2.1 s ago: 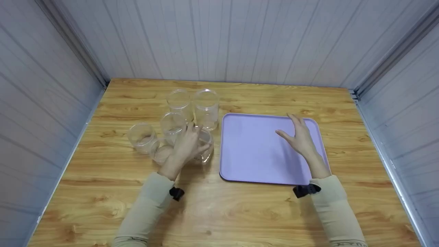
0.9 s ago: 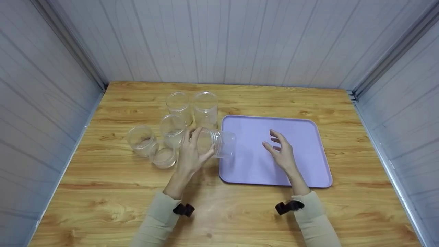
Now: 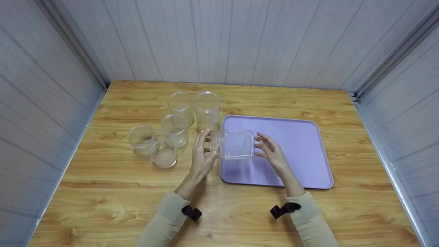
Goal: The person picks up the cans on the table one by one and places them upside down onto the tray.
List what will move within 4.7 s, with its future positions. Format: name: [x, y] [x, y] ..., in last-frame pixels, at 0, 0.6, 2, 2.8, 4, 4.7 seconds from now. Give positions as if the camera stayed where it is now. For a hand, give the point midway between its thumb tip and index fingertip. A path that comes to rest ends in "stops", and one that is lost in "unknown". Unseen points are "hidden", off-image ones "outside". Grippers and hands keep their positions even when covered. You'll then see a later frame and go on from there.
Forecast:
clear square plastic jar with label: [233, 145] [241, 147] [262, 140] [278, 133] [309, 127] [312, 127]
left hand: [213, 137] [218, 139] [214, 119] [209, 105] [210, 99] [211, 98]
right hand: [256, 137] [254, 139] [266, 132] [280, 122] [310, 113] [312, 113]

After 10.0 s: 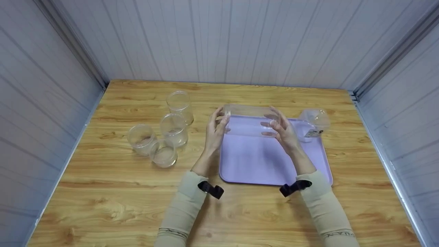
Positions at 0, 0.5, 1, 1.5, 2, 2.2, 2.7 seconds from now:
tall clear round plastic jar: [251, 121] [254, 121] [262, 120] [271, 119] [277, 120] [279, 120] [281, 120]
left hand: [223, 111] [216, 112] [205, 112] [194, 112] [185, 110] [182, 110] [179, 110]
right hand: [268, 113] [272, 113] [275, 109] [279, 108] stops

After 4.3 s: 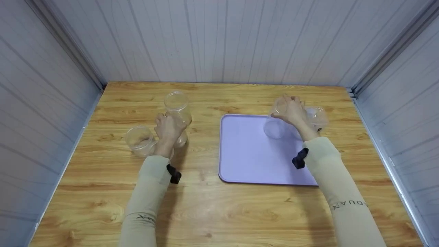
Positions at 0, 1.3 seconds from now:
medium clear round plastic jar: [174, 130] [184, 135]
left hand: [175, 119] [185, 119]

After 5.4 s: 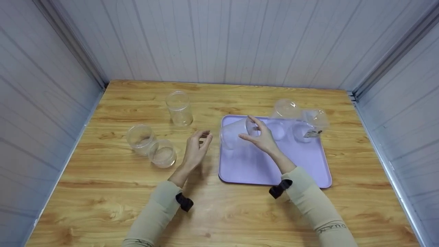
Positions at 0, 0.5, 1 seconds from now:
left hand: [209, 132] [199, 136] [190, 141]

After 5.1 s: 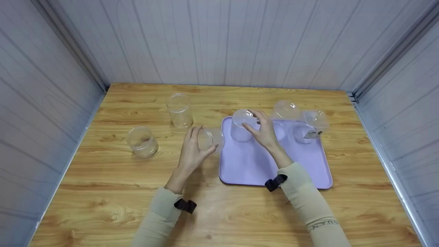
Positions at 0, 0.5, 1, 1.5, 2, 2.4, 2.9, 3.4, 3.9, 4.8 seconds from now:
short clear round plastic jar: [210, 140] [217, 139] [224, 141] [230, 145] [232, 147] [233, 148] [234, 149] [242, 149] [250, 151] [271, 159]
left hand: [207, 134] [213, 133] [218, 133] [223, 136] [226, 137] [227, 138] [221, 137] [207, 139] [191, 139] [165, 137]
right hand: [243, 115] [241, 123] [239, 131] [239, 138] [239, 142] [238, 142] [238, 142] [241, 143] [245, 146] [265, 153]

